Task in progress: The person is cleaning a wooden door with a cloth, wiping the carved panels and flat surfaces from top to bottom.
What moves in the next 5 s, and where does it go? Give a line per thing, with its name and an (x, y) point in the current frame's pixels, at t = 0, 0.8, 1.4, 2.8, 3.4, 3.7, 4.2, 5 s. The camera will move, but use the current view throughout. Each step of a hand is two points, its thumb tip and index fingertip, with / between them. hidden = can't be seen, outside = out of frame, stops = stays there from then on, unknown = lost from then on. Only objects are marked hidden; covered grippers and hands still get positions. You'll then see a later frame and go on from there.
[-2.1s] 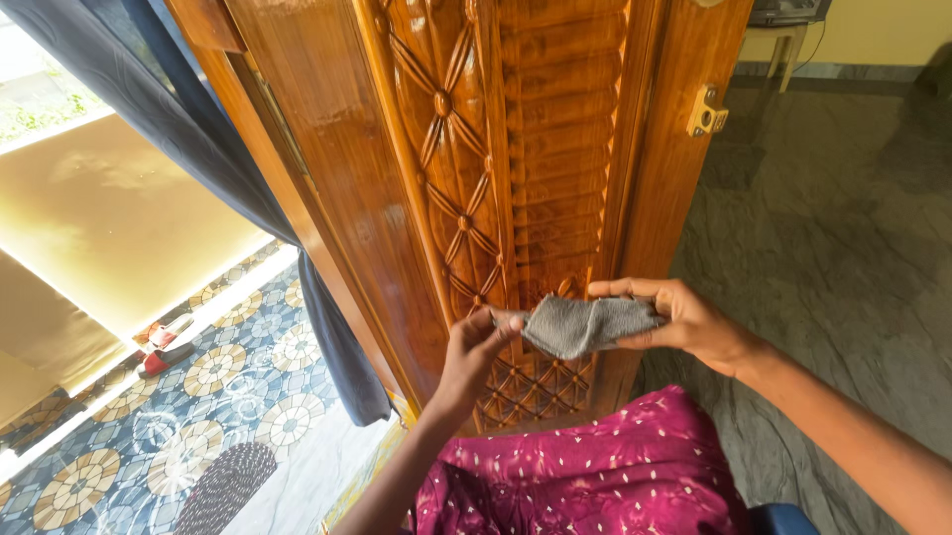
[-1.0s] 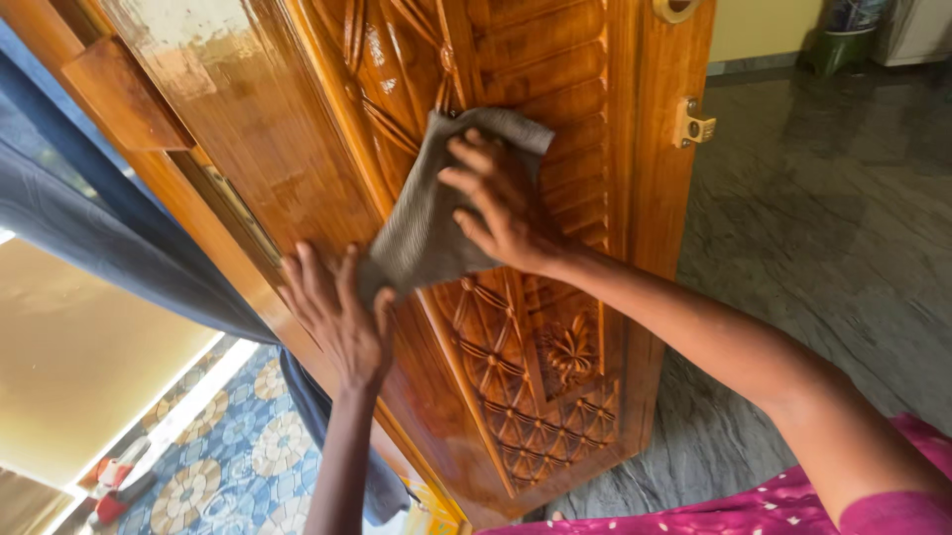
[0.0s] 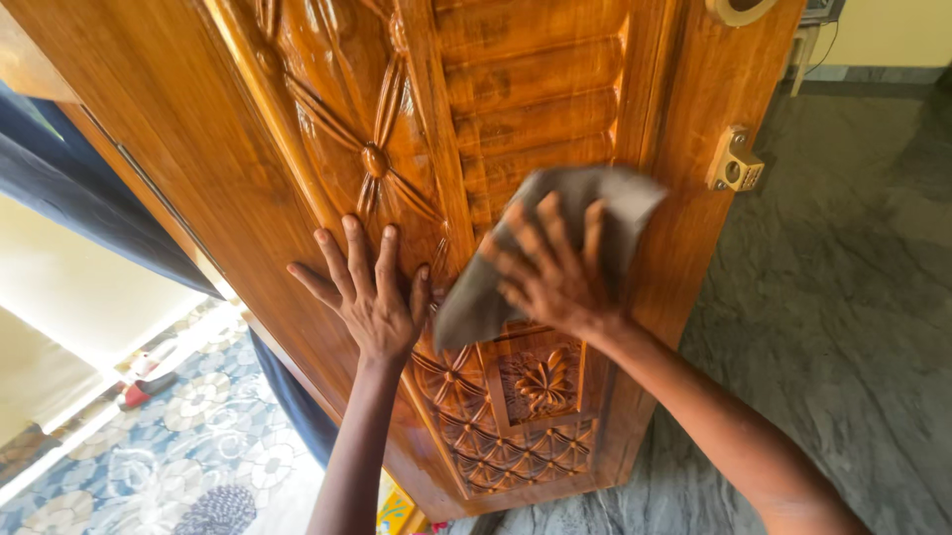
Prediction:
grey cleaning cloth: (550, 245) (531, 291) (522, 302) (674, 144) (615, 192) (643, 228) (627, 256) (566, 267)
left hand: (419, 264)/(389, 228) (415, 270)/(382, 236) (405, 274)/(384, 242) (406, 274)/(378, 242) stops
right hand: (500, 287)/(486, 243) (516, 311)/(496, 294) (503, 334)/(480, 304) (641, 166)/(687, 66) (570, 225)/(616, 148) (612, 259)/(606, 211) (587, 267)/(602, 238) (537, 293)/(528, 249)

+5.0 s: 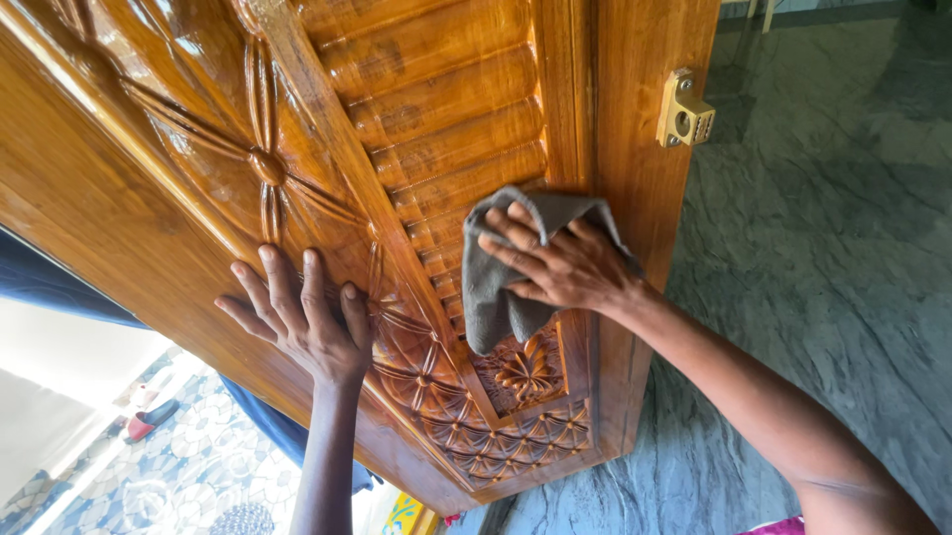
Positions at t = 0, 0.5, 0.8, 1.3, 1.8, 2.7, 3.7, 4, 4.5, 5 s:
grey cleaning cloth: (533, 262) (518, 278) (578, 228) (577, 245) (584, 254) (541, 254) (464, 93) (322, 118) (177, 204) (211, 276)
left hand: (345, 284)/(312, 252) (346, 287)/(311, 256) (345, 287)/(312, 257) (347, 286)/(316, 256) (349, 284)/(318, 254) (498, 319)/(483, 285) (524, 98)/outside (367, 77)/outside (204, 182)/(184, 201) (238, 261)/(232, 289)
right hand: (505, 291)/(487, 246) (507, 326)/(489, 262) (555, 228)/(568, 162) (536, 259)/(515, 230) (544, 283)/(525, 245) (491, 292)/(485, 213) (585, 223)/(584, 165) (595, 228)/(590, 172) stops

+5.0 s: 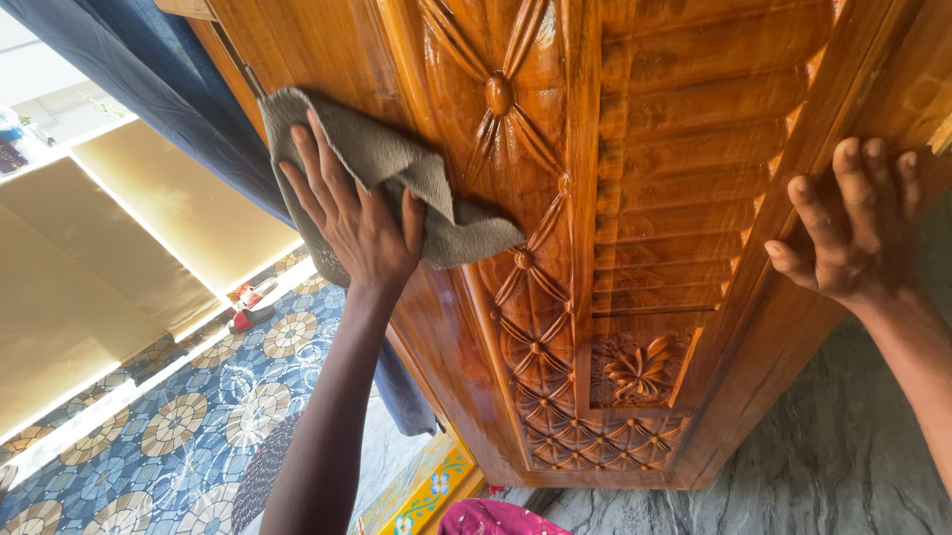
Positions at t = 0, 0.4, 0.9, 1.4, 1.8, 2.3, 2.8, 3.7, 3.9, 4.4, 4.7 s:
grey cleaning cloth: (375, 190) (392, 240) (438, 310) (462, 345) (484, 352) (476, 334) (484, 330) (578, 294) (640, 294) (752, 249) (630, 308)
left hand: (406, 182)/(384, 209) (424, 239)/(396, 259) (470, 308)/(448, 326) (491, 349)/(472, 348) (520, 360)/(507, 327) (507, 334)/(474, 298) (517, 329)/(484, 292) (616, 342)/(632, 281) (555, 314)/(557, 277) (508, 296)/(499, 264) (507, 295)/(500, 264)
right hand: (773, 247)/(798, 180) (775, 248)/(800, 178) (779, 249)/(807, 178) (788, 244)/(816, 174) (786, 242)/(816, 170) (781, 241)/(812, 168) (779, 242)/(807, 169) (608, 351)/(582, 265) (644, 308)/(623, 238) (701, 232)/(720, 188) (598, 331)/(568, 303)

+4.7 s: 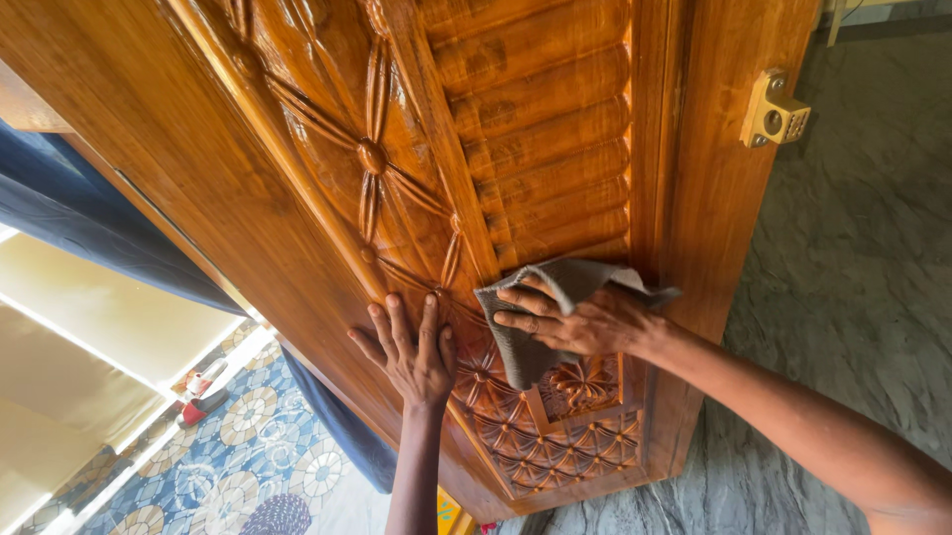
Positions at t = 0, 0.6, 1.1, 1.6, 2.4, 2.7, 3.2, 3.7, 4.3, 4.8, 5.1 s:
grey cleaning cloth: (556, 312) (647, 255) (684, 222) (653, 238) (657, 243) (603, 285) (633, 257) (640, 243) (621, 256) (564, 302) (674, 213)
right hand: (535, 340)/(500, 320) (600, 277)/(591, 258) (639, 254)/(642, 208) (615, 257)/(607, 230) (612, 274)/(612, 219) (567, 300)/(540, 268) (590, 274)/(587, 251) (602, 265)/(587, 240) (576, 274)/(558, 246) (553, 324)/(524, 314) (623, 254)/(633, 190)

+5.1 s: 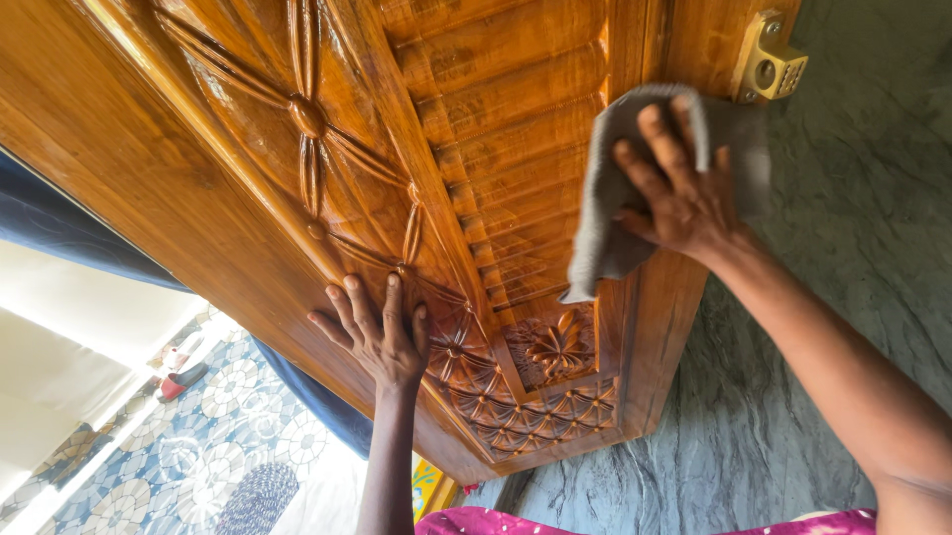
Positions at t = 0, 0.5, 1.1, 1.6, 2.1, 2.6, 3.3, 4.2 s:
grey cleaning cloth: (662, 178) (605, 221) (599, 247) (622, 236) (708, 171) (576, 259) (540, 278) (529, 283)
right hand: (608, 224)/(619, 154) (566, 250)/(551, 218) (577, 272)/(553, 253) (591, 269)/(572, 237) (661, 208)/(669, 152) (547, 285)/(531, 251) (513, 309)/(486, 280) (509, 311)/(476, 285)

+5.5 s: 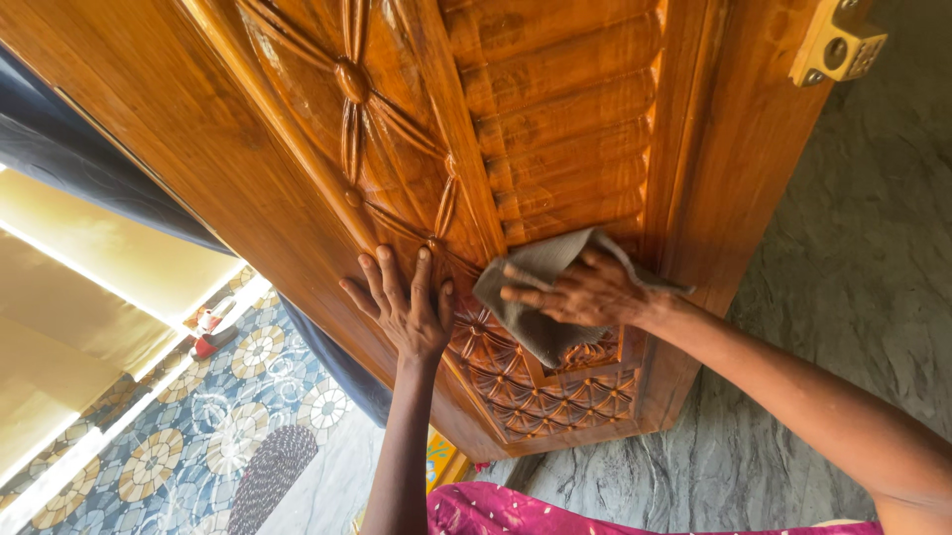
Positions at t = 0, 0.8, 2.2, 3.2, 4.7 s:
grey cleaning cloth: (556, 291) (583, 245) (365, 232) (388, 320) (393, 270)
left hand: (445, 278)/(424, 250) (441, 282)/(419, 253) (428, 221)/(392, 241) (448, 307)/(408, 317) (448, 268)/(408, 265)
right hand: (544, 303)/(512, 279) (549, 275)/(539, 224) (641, 187)/(645, 132) (644, 186)/(648, 129) (642, 190)/(644, 138)

